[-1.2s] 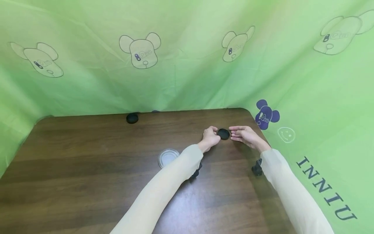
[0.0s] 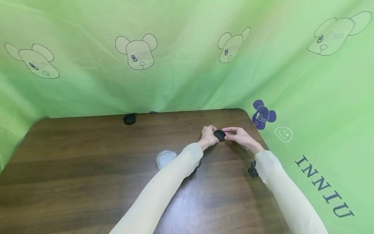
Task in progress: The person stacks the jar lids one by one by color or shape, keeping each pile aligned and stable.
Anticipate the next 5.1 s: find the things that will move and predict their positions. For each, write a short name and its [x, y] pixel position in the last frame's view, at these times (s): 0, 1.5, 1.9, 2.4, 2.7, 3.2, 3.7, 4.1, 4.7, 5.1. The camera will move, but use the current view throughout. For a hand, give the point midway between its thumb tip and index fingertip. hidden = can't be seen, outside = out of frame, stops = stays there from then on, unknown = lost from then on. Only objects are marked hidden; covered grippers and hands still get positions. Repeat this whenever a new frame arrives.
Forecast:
black jar lid: [220, 135] [220, 136] [218, 136] [218, 137] [219, 136] [218, 136] [217, 135] [214, 136] [210, 134] [207, 134]
left hand: [227, 136] [228, 137] [226, 137] [227, 138] [227, 137] [226, 137] [225, 135] [222, 136] [218, 134] [215, 133]
right hand: [234, 134] [233, 136] [230, 136] [230, 137] [231, 137] [230, 137] [229, 136] [226, 136] [222, 134] [220, 133]

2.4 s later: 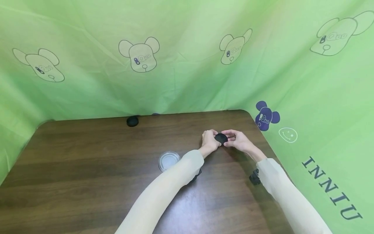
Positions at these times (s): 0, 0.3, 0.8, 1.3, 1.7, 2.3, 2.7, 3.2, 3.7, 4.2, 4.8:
black jar lid: [221, 138] [222, 138] [221, 137] [220, 137] [216, 137] [212, 135] [209, 135] [204, 133] [199, 131] [188, 130] [177, 130]
left hand: [229, 139] [230, 138] [229, 138] [228, 137] [225, 137] [220, 135] [217, 135] [212, 133] [206, 132] [196, 130] [185, 130]
right hand: [233, 138] [234, 138] [233, 138] [232, 137] [228, 138] [225, 135] [222, 135] [217, 133] [211, 131] [201, 129] [190, 129]

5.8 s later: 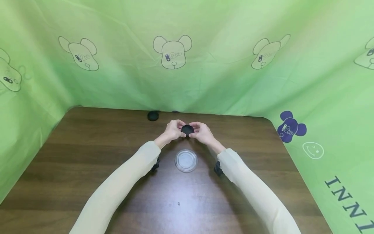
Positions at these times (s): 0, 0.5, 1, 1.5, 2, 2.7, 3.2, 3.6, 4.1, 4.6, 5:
left hand: [196, 131] [194, 131] [193, 130] [193, 130] [193, 130] [193, 131] [193, 131] [192, 131] [190, 132] [185, 131] [179, 126]

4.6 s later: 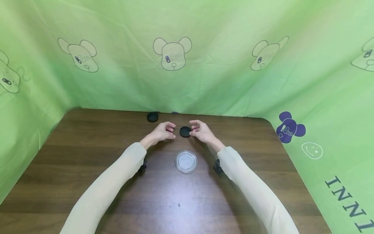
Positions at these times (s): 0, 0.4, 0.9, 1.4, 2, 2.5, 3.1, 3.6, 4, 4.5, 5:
left hand: [185, 132] [179, 127] [169, 123] [158, 119] [155, 116] [154, 114] [156, 114] [158, 113] [159, 114] [160, 115] [162, 116]
right hand: [200, 127] [196, 124] [191, 120] [185, 118] [176, 120] [175, 118] [171, 116] [167, 115] stops

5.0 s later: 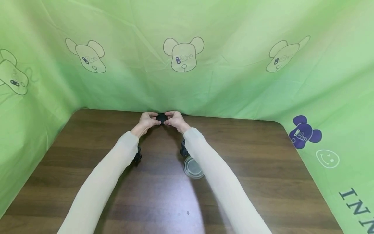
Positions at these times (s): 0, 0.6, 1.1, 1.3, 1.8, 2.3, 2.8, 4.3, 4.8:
black jar lid: [162, 118] [162, 118] [163, 117] [164, 117] [166, 118] [170, 118] [176, 119] [191, 127] [193, 130]
left hand: [169, 118] [170, 118] [171, 118] [171, 117] [173, 118] [178, 118] [183, 119] [198, 128] [201, 130]
right hand: [174, 118] [174, 119] [176, 118] [176, 118] [179, 118] [183, 118] [189, 119] [204, 127] [207, 130]

